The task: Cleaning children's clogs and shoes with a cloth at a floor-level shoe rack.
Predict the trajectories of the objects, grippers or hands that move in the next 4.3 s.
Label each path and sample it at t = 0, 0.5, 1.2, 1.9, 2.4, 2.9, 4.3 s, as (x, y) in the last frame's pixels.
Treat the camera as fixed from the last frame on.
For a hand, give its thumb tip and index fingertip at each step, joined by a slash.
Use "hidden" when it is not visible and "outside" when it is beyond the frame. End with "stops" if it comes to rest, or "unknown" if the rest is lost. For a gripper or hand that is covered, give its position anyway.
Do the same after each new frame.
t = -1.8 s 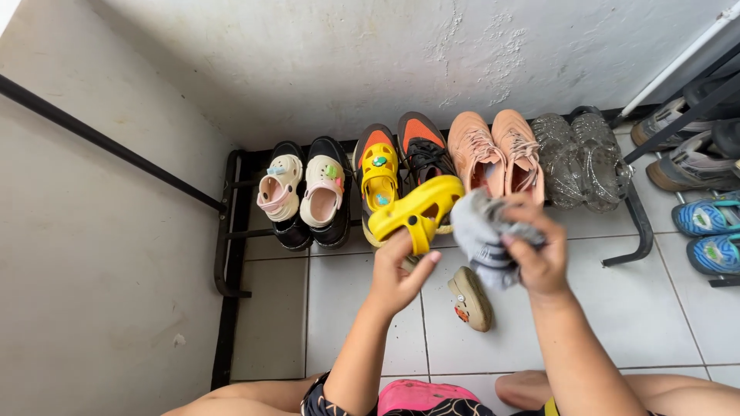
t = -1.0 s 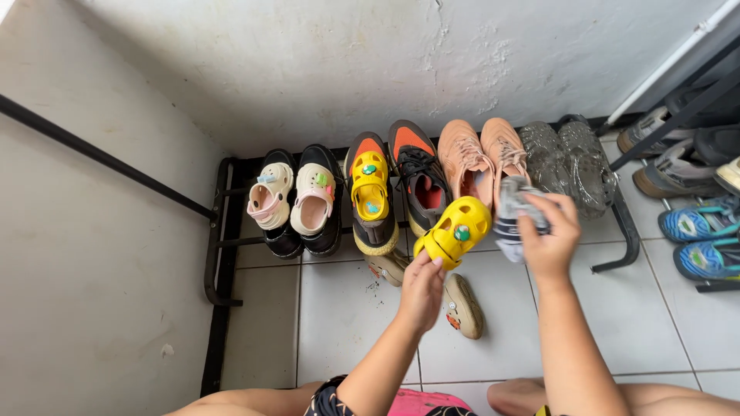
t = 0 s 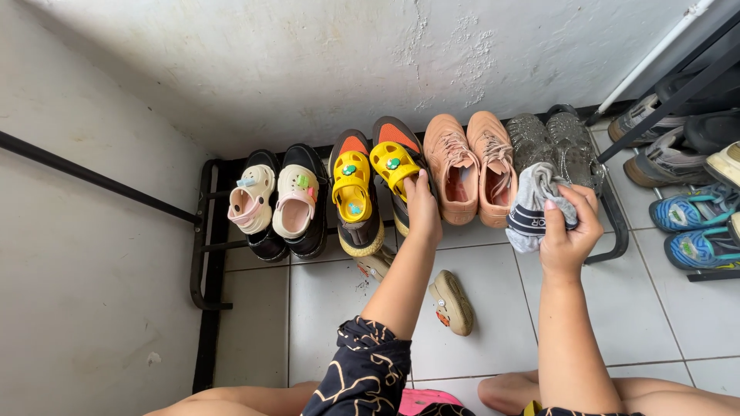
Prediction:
grey cloth with navy band: (535, 207) (539, 206) (506, 240) (495, 242) (488, 237) (461, 216) (430, 233)
beige child's clog with charms: (373, 263) (379, 262) (385, 261) (404, 277) (424, 268) (414, 241) (387, 229)
left hand: (421, 171)/(414, 164) (422, 180)/(429, 177) (384, 263)/(379, 269) (394, 278)/(396, 278) (404, 266)/(418, 267) (411, 262)/(434, 239) (392, 273)/(412, 235)
right hand: (549, 202)/(555, 189) (553, 201)/(559, 188) (503, 230)/(499, 215) (491, 230)/(485, 214) (485, 227)/(481, 211) (458, 226)/(464, 201) (426, 262)/(411, 232)

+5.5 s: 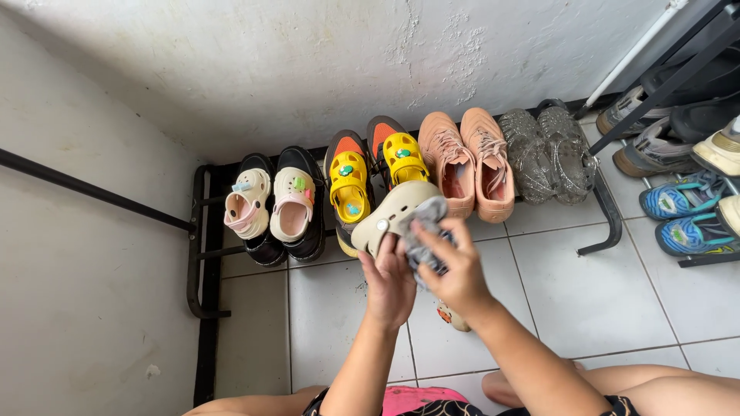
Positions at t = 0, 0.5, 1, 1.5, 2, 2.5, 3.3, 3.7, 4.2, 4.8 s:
grey cloth with navy band: (428, 238) (448, 219) (471, 224) (444, 260) (411, 253) (415, 238) (423, 244) (424, 228) (432, 232) (418, 278)
beige child's clog with charms: (393, 220) (401, 218) (414, 217) (395, 219) (377, 219) (366, 220) (385, 234) (374, 244) (371, 236) (368, 229)
left hand: (356, 255)/(404, 218) (358, 244)/(406, 215) (391, 242)/(404, 226) (376, 243)/(385, 232) (364, 243)/(373, 229) (361, 246)/(361, 233) (360, 244)/(382, 235) (400, 260)/(402, 240) (393, 257)/(399, 239) (337, 245)/(361, 222)
right hand: (427, 258)/(422, 220) (449, 248)/(444, 209) (476, 236)/(479, 199) (451, 283)/(431, 254) (413, 280)/(402, 252) (412, 265)/(413, 237) (429, 253)/(429, 230) (415, 259)/(415, 227) (432, 251)/(435, 225) (422, 273)/(421, 257)

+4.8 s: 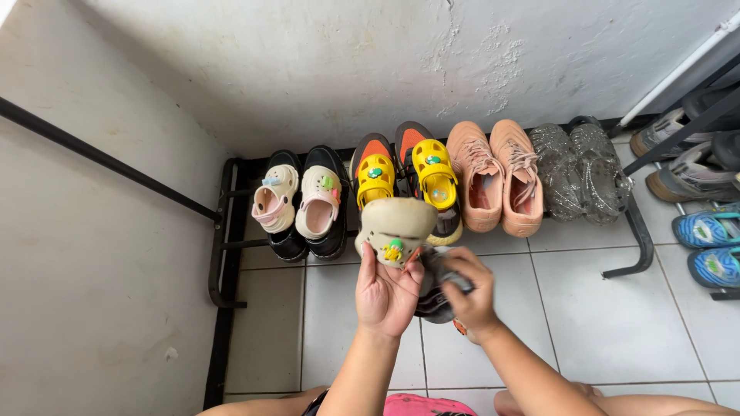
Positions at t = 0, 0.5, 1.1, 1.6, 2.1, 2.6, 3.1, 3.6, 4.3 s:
grey cloth with navy band: (441, 283) (441, 245) (453, 246) (430, 263) (458, 254) (484, 244) (442, 277) (432, 283) (466, 218)
beige child's clog with charms: (397, 230) (392, 235) (398, 241) (411, 239) (396, 236) (411, 226) (397, 221) stops
left hand: (364, 243)/(390, 222) (358, 256)/(414, 222) (428, 299)/(421, 247) (429, 278)/(435, 255) (404, 255)/(413, 253) (386, 240)/(401, 220) (370, 235)/(387, 216) (373, 239)/(381, 224) (406, 245)/(403, 227)
right hand: (446, 279)/(446, 263) (433, 278)/(430, 261) (463, 262)/(466, 244) (424, 287)/(418, 259) (456, 259)/(462, 236) (508, 235)/(504, 221) (445, 270)/(442, 255) (436, 252)/(436, 231) (443, 262)/(439, 251)

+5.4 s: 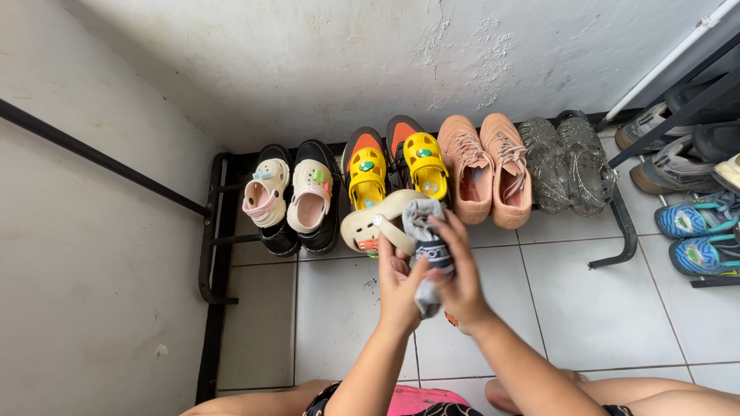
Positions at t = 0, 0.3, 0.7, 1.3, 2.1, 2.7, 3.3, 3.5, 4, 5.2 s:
grey cloth with navy band: (429, 248) (474, 228) (428, 248) (426, 250) (451, 252) (453, 261) (443, 274) (447, 277) (441, 299) (436, 276)
beige child's clog with charms: (383, 224) (376, 215) (378, 224) (382, 218) (391, 216) (403, 222) (399, 223) (409, 213) (398, 223) (422, 230)
left hand: (429, 254)/(401, 217) (391, 241)/(393, 211) (379, 248)/(403, 223) (366, 239)/(407, 213) (346, 232)/(384, 209) (389, 239)/(409, 215) (410, 258)/(411, 247) (440, 264)/(428, 250) (407, 258)/(393, 218) (400, 240)/(423, 236)
right hand: (431, 257)/(435, 226) (471, 226)/(484, 204) (429, 275)/(422, 245) (424, 276)/(419, 252) (449, 270)/(449, 239) (453, 264)/(454, 237) (428, 276)/(440, 232) (434, 268)/(443, 241) (454, 257)/(435, 236) (435, 292)/(424, 246)

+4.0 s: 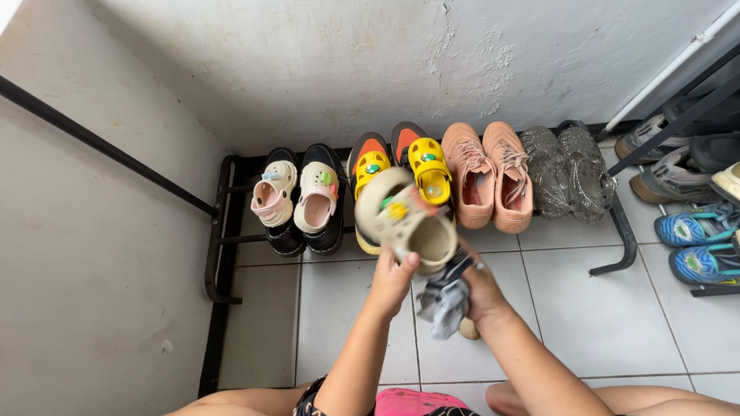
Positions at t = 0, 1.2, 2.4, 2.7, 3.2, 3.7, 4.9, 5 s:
grey cloth with navy band: (446, 296) (442, 273) (497, 262) (435, 277) (444, 290) (432, 272) (480, 242) (496, 242)
beige child's clog with charms: (406, 221) (430, 229) (419, 236) (423, 223) (423, 221) (409, 217) (440, 247) (444, 245)
left hand: (415, 253)/(401, 216) (407, 237)/(430, 235) (401, 223)/(439, 228) (409, 230)/(419, 222) (418, 232)/(404, 215) (389, 225)/(423, 222) (444, 280)/(428, 241) (442, 282)/(432, 239)
right hand: (461, 255)/(442, 235) (441, 288)/(431, 244) (498, 258)/(498, 232) (443, 296)/(435, 254) (450, 301)/(434, 268) (439, 298)/(436, 274) (496, 244)/(486, 221) (512, 246)/(494, 215)

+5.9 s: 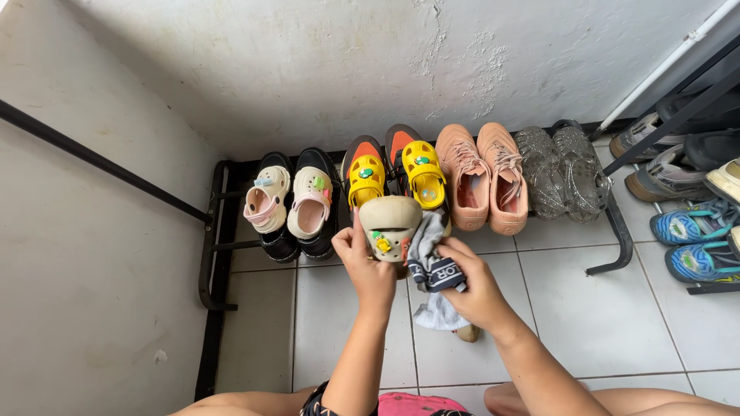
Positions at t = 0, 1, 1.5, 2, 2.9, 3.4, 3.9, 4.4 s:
grey cloth with navy band: (436, 272) (442, 312) (490, 251) (452, 240) (428, 254) (460, 250) (454, 256) (460, 248)
beige child's clog with charms: (390, 229) (361, 246) (380, 243) (386, 246) (381, 240) (374, 240) (384, 242) (400, 245)
left hand: (396, 241)/(357, 211) (344, 239)/(336, 231) (376, 239)/(384, 231) (402, 242)/(428, 245) (405, 245)/(437, 237) (387, 237)/(425, 228) (396, 239)/(433, 235) (387, 239)/(389, 223)
right hand: (438, 284)/(436, 248) (442, 326)/(429, 305) (507, 243)/(504, 221) (442, 265)/(439, 243) (426, 283)/(410, 266) (442, 274)/(460, 232) (449, 273)/(451, 239) (459, 262)/(456, 232)

